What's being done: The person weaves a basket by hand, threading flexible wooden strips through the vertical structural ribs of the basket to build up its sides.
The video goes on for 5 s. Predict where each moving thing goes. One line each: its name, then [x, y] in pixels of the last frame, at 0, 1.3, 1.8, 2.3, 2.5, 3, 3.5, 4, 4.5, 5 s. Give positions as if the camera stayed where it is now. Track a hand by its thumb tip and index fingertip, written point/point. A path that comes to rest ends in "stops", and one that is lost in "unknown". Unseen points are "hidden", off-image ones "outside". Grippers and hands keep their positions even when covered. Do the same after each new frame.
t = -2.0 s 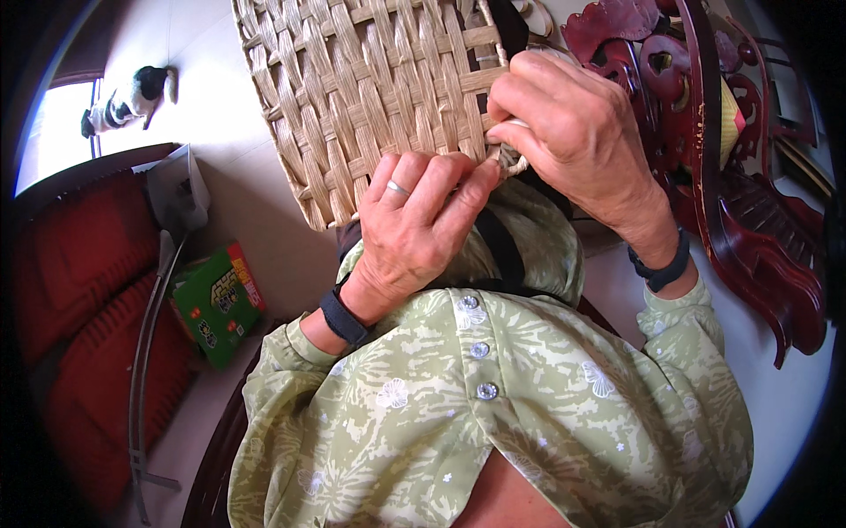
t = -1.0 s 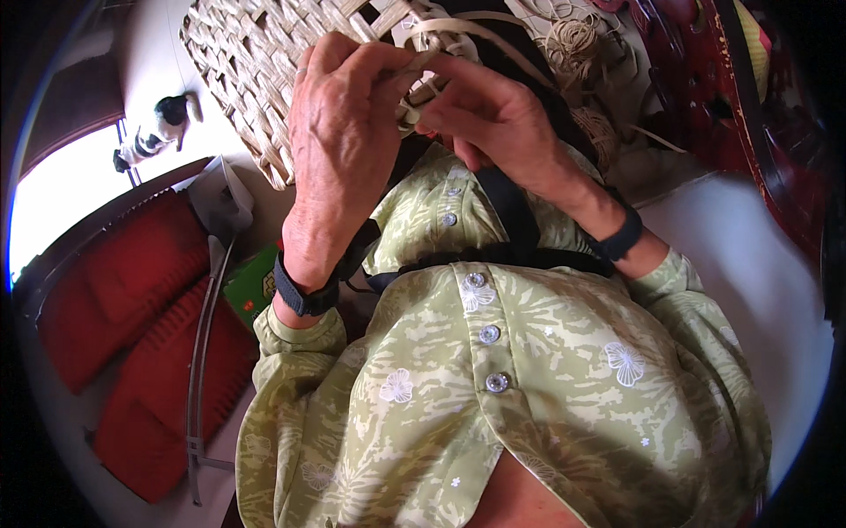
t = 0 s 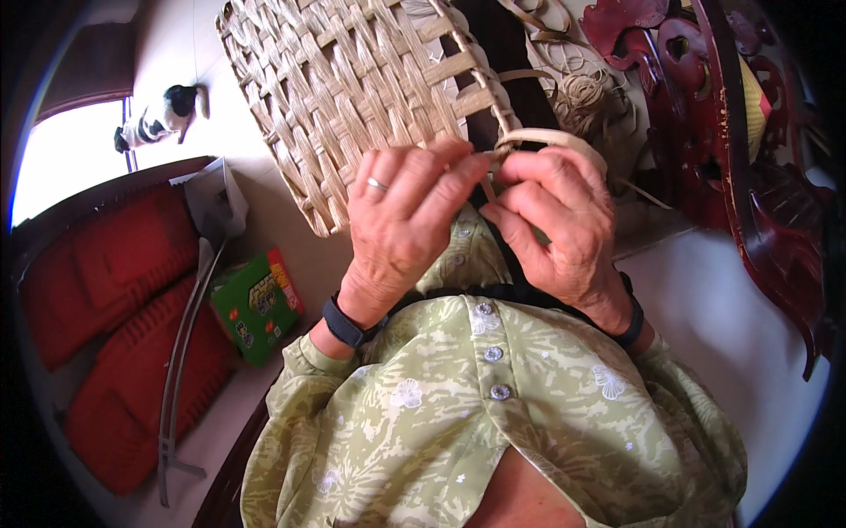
woven basket: [357, 99] [346, 54] [353, 57] [350, 59] [352, 64] [362, 68] [355, 71] [358, 65] stops
long flat tan weaving strip: [545, 137] [514, 135] [518, 138] [510, 160] [550, 147] [507, 155] [491, 153] [546, 160] [486, 138] [559, 167]
left hand: [456, 182]/[473, 155] [482, 144]/[490, 120] [462, 114]/[475, 97] [464, 116]/[474, 100] [472, 134]/[482, 114] [475, 141]/[485, 118] [470, 131]/[478, 113] [454, 101]/[461, 88] [456, 115]/[472, 106] [462, 108]/[467, 95]
right hand: [497, 205]/[511, 195] [547, 140]/[536, 154] [584, 128]/[581, 124] [491, 130]/[489, 131] [616, 170]/[613, 191] [495, 149]/[501, 135] [462, 148]/[475, 141] [640, 227]/[645, 233] [471, 132]/[488, 135] [658, 225]/[658, 232]

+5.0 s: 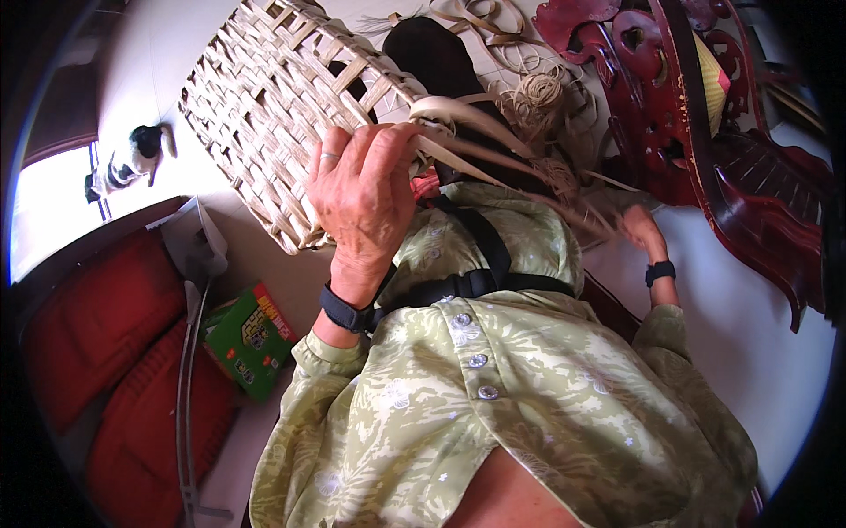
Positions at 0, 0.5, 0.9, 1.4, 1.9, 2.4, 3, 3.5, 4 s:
woven basket: [301, 116] [305, 117] [309, 122] [307, 120] [311, 116] [304, 122] [314, 105] [298, 126] [288, 119]
long flat tan weaving strip: [516, 165] [436, 161] [528, 177] [466, 176] [494, 167] [535, 139] [440, 151] [527, 160] [527, 137]
left hand: [407, 142]/[409, 130] [407, 149]/[411, 138] [413, 153]/[419, 141] [415, 165]/[419, 151] [406, 158]/[416, 149] [400, 156]/[408, 147] [390, 155]/[407, 144] [394, 139]/[394, 131] [406, 158]/[410, 151]
right hand: [621, 206]/[623, 213] [456, 156]/[474, 154] [624, 205]/[629, 215] [497, 177]/[502, 180] [550, 161]/[545, 168] [636, 157]/[644, 174] [425, 190]/[446, 177] [641, 154]/[643, 150] [655, 134]/[652, 148]

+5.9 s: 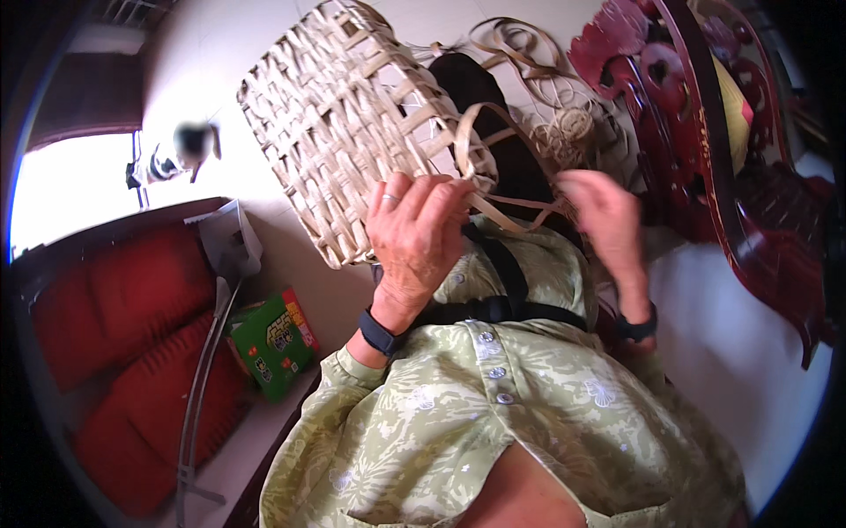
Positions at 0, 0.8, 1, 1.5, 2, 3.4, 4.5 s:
woven basket: [357, 129] [359, 131] [357, 125] [363, 125] [360, 133] [357, 168] [365, 161]
long flat tan weaving strip: [518, 202] [517, 196] [487, 211] [476, 203] [520, 180] [486, 195] [539, 218]
left hand: [458, 201]/[464, 185] [464, 203]/[471, 193] [458, 206]/[466, 194] [453, 192]/[459, 182] [444, 174]/[447, 168] [442, 203]/[442, 190] [465, 188]/[453, 182]
right hand: [573, 193]/[571, 179] [572, 195]/[570, 180] [505, 213]/[517, 210] [505, 207]/[504, 175] [654, 218]/[664, 202] [470, 168]/[463, 163] [509, 224]/[503, 218]

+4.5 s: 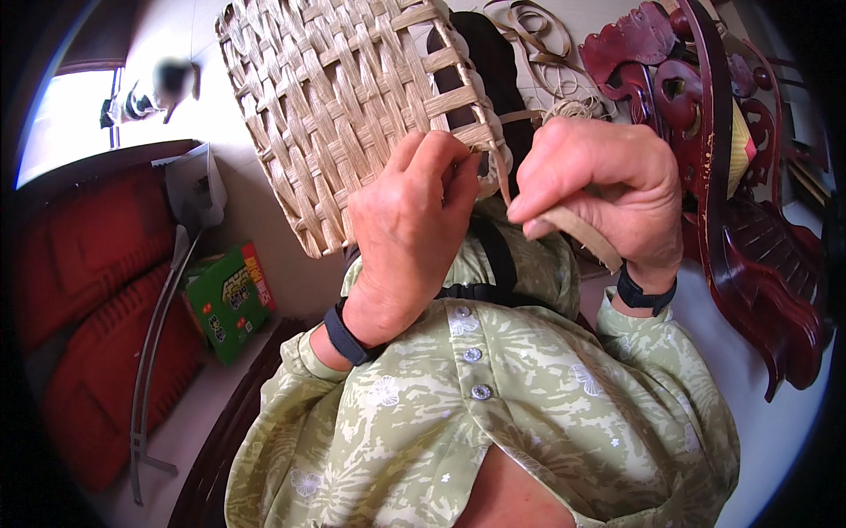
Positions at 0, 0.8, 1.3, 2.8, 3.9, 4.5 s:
woven basket: [357, 116] [340, 109] [341, 114] [392, 117] [415, 84] [399, 63]
long flat tan weaving strip: [562, 222] [465, 125] [495, 161] [519, 144] hidden hidden
left hand: [468, 165]/[457, 156] [435, 134]/[428, 123] [451, 136]/[438, 125] [499, 190]/[514, 174] [510, 193]/[512, 183] [463, 254]/[505, 208]
right hand: [524, 220]/[523, 214] [476, 114]/[473, 98] [514, 166]/[527, 172] [508, 174]/[508, 190] [522, 218]/[529, 230] [472, 224]/[469, 248]

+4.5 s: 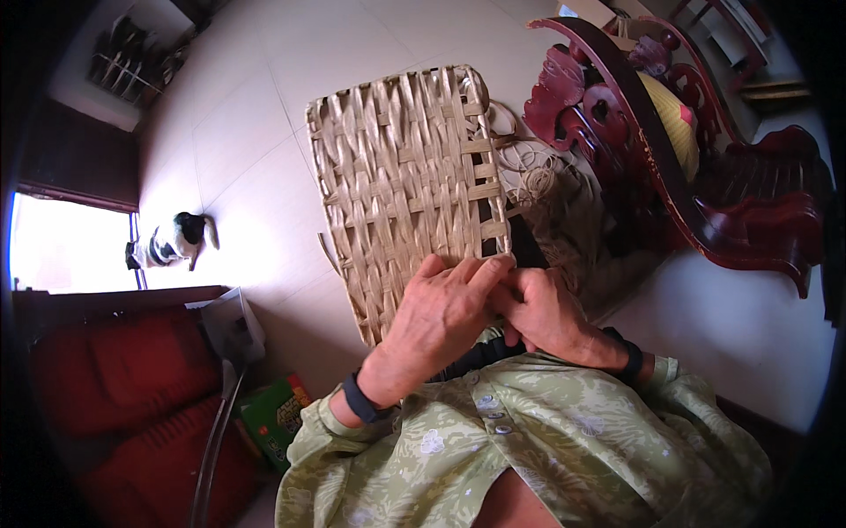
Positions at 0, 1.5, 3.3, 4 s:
woven basket: [407, 191] [413, 228] [409, 204] [404, 208]
long flat tan weaving strip: hidden [522, 276] [549, 112] [519, 196]
left hand: [489, 307]/[505, 263] [448, 199]/[461, 188] [477, 216]/[470, 208] [463, 218]/[458, 206]
right hand: [488, 285]/[493, 305] [497, 237]/[500, 254] [656, 62]/[659, 59] [509, 222]/[510, 208]

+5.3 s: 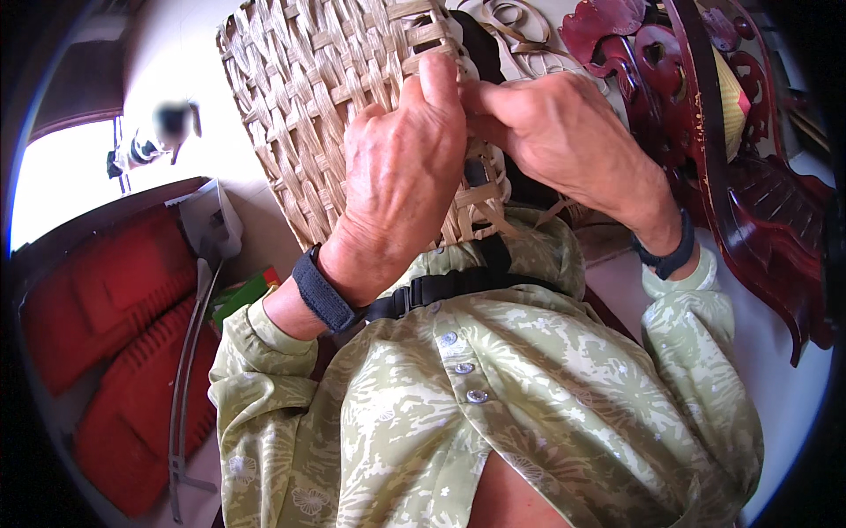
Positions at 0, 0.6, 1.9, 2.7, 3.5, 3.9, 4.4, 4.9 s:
woven basket: [357, 119] [359, 115] [358, 115] [345, 112] [355, 114] [366, 114] [377, 108] [360, 124]
long flat tan weaving strip: [549, 211] [524, 225] [475, 121] [488, 183] [476, 191] [468, 187] [482, 192] [420, 130]
left hand: [449, 108]/[438, 83] [454, 123]/[446, 85] [443, 112]/[434, 97] [438, 109]/[423, 108] [416, 162]/[445, 153] [445, 141]/[455, 127] [410, 91]/[391, 81] [383, 118]/[388, 115]
right hand: [492, 108]/[490, 110] [477, 124]/[469, 105] [479, 150]/[506, 162] [455, 114]/[445, 88] [456, 134]/[458, 116] [484, 127]/[480, 111] [491, 133]/[495, 110] [438, 138]/[468, 120]

